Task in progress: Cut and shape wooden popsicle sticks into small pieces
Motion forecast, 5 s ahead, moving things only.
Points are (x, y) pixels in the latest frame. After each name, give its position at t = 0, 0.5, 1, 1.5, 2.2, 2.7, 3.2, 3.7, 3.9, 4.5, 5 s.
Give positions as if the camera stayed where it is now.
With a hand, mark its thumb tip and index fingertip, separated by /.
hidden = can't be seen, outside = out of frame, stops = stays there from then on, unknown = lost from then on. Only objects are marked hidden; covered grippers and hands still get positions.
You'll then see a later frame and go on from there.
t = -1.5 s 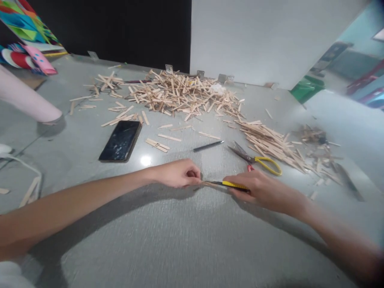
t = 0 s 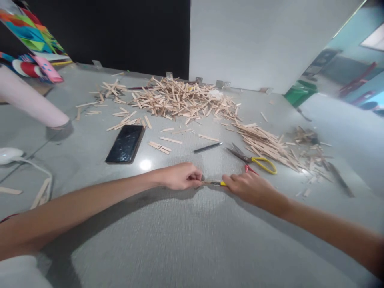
yellow and black utility knife: (229, 185) (228, 180) (227, 186) (226, 188) (235, 174) (233, 174) (231, 174) (232, 170) (231, 170) (235, 165) (234, 169)
wooden popsicle stick: (205, 183) (205, 182) (206, 183) (206, 182) (208, 167) (207, 168) (204, 166) (203, 162) (203, 164) (208, 171) (207, 174)
left hand: (203, 186)/(195, 189) (204, 187)/(194, 189) (204, 187)/(194, 189) (203, 187)/(193, 188) (208, 169)/(205, 177) (200, 174)/(200, 180) (200, 173)/(199, 179) (202, 172)/(208, 161) (203, 176)/(210, 157) (203, 182)/(212, 161) (204, 182)/(213, 165)
right hand: (229, 184)/(230, 187) (226, 181)/(229, 184) (232, 184)/(229, 190) (232, 182)/(230, 189) (243, 171)/(239, 175) (239, 171)/(235, 179) (238, 172)/(232, 179) (239, 165)/(235, 171) (236, 164)/(234, 171) (234, 160)/(235, 168) (235, 161)/(235, 171)

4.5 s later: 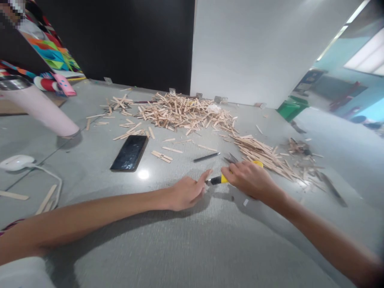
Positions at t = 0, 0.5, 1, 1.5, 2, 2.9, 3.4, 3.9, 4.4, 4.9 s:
yellow and black utility knife: (232, 174) (231, 179) (233, 184) (235, 194) (233, 197) (235, 180) (235, 182) (224, 179) (219, 184) (219, 188)
wooden popsicle stick: (207, 180) (206, 183) (207, 181) (207, 182) (207, 182) (208, 149) (205, 151) (199, 151) (199, 157) (198, 165)
left hand: (202, 190)/(210, 170) (204, 191)/(212, 174) (203, 191)/(212, 175) (203, 191)/(212, 174) (203, 191)/(212, 174) (215, 167)/(208, 137) (212, 168)/(211, 148) (207, 168)/(205, 145) (208, 176)/(205, 151) (204, 185)/(203, 159)
right hand: (232, 169)/(232, 177) (232, 171)/(233, 180) (230, 174)/(233, 183) (230, 179)/(231, 187) (229, 184)/(231, 192) (232, 183)/(233, 191) (236, 188)/(232, 197) (227, 186)/(218, 184) (224, 186)/(219, 190) (221, 192)/(220, 200)

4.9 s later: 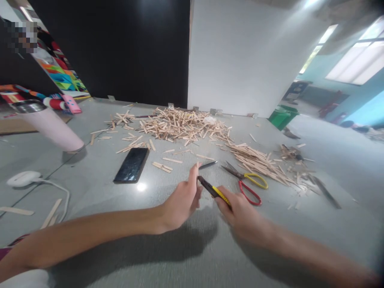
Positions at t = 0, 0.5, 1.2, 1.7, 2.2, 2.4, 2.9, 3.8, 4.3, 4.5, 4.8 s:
yellow and black utility knife: (217, 194) (225, 198) (235, 204) (250, 199) (259, 173) (238, 193) (245, 182) (249, 181) (245, 183) stops
wooden popsicle stick: (197, 174) (202, 178) (205, 183) (214, 192) (206, 175) (210, 185) (208, 182) (215, 187) stops
left hand: (204, 193)/(202, 168) (206, 195)/(206, 170) (216, 195)/(211, 182) (219, 195)/(208, 189) (216, 175)/(219, 189) (221, 184)/(222, 194) (218, 188)/(216, 182) (211, 191)/(212, 192) (210, 190)/(212, 193) (204, 193)/(212, 195) (197, 196)/(209, 198)
right hand: (219, 198)/(219, 207) (223, 203)/(226, 212) (237, 208)/(240, 221) (266, 206)/(267, 214) (240, 172)/(248, 179) (221, 185)/(218, 192) (220, 180)/(226, 186) (219, 189)/(227, 188) (221, 186)/(226, 190) stops

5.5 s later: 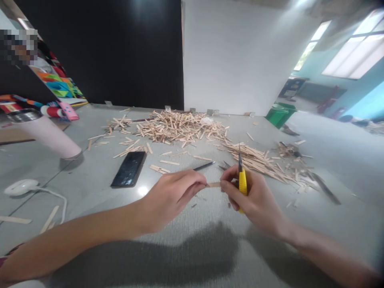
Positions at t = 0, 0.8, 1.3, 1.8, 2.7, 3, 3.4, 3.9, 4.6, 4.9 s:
yellow and black utility knife: (242, 179) (240, 179) (240, 179) (233, 190) (228, 204) (227, 205) (227, 205) (226, 205) (230, 202) (230, 200)
wooden popsicle stick: (212, 185) (212, 185) (212, 183) (205, 184) (203, 201) (204, 200) (204, 198) (203, 199) (206, 197) (207, 196)
left hand: (202, 186)/(205, 187) (199, 190)/(209, 191) (202, 185)/(206, 190) (203, 191)/(205, 195) (204, 202)/(207, 204) (204, 203)/(206, 203) (206, 204)/(208, 205) (205, 205)/(207, 205) (205, 203)/(211, 203) (203, 205)/(206, 206)
right hand: (219, 181)/(223, 184) (216, 181)/(222, 184) (219, 173)/(222, 175) (225, 190)/(226, 190) (218, 206)/(228, 207) (223, 204)/(229, 207) (228, 198)/(231, 204) (227, 198)/(230, 204) (232, 195)/(232, 203) (230, 192)/(231, 201)

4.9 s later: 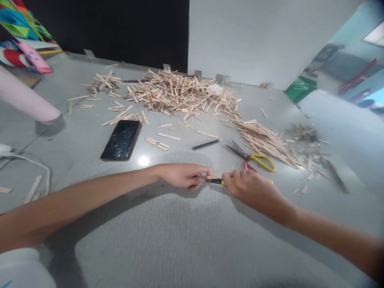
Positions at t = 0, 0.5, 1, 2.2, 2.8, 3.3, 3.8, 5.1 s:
left hand: (206, 186)/(209, 187) (206, 184)/(209, 185) (206, 184)/(211, 183) (205, 182)/(213, 183) (205, 181)/(212, 183) (205, 181)/(211, 184) (205, 182)/(212, 183) (210, 177)/(207, 183)

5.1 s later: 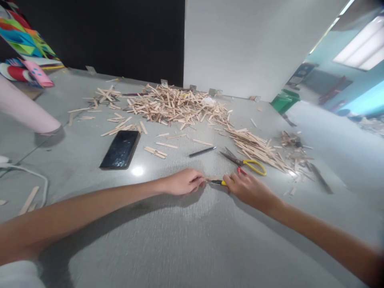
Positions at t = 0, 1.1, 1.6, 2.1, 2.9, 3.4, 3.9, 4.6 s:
yellow and black utility knife: (231, 184) (230, 184) (231, 188) (229, 182) (230, 181) (230, 184) (230, 181) (246, 180)
wooden popsicle stick: (208, 178) (207, 178) (205, 177) (206, 176) (207, 175) (206, 177) (206, 176) (213, 153)
right hand: (230, 180)/(231, 184) (230, 179)/(229, 185) (230, 179)/(228, 184) (230, 179)/(227, 186) (232, 176)/(229, 182) (230, 178)/(228, 184) (232, 175)/(229, 181) (268, 200)/(259, 170)

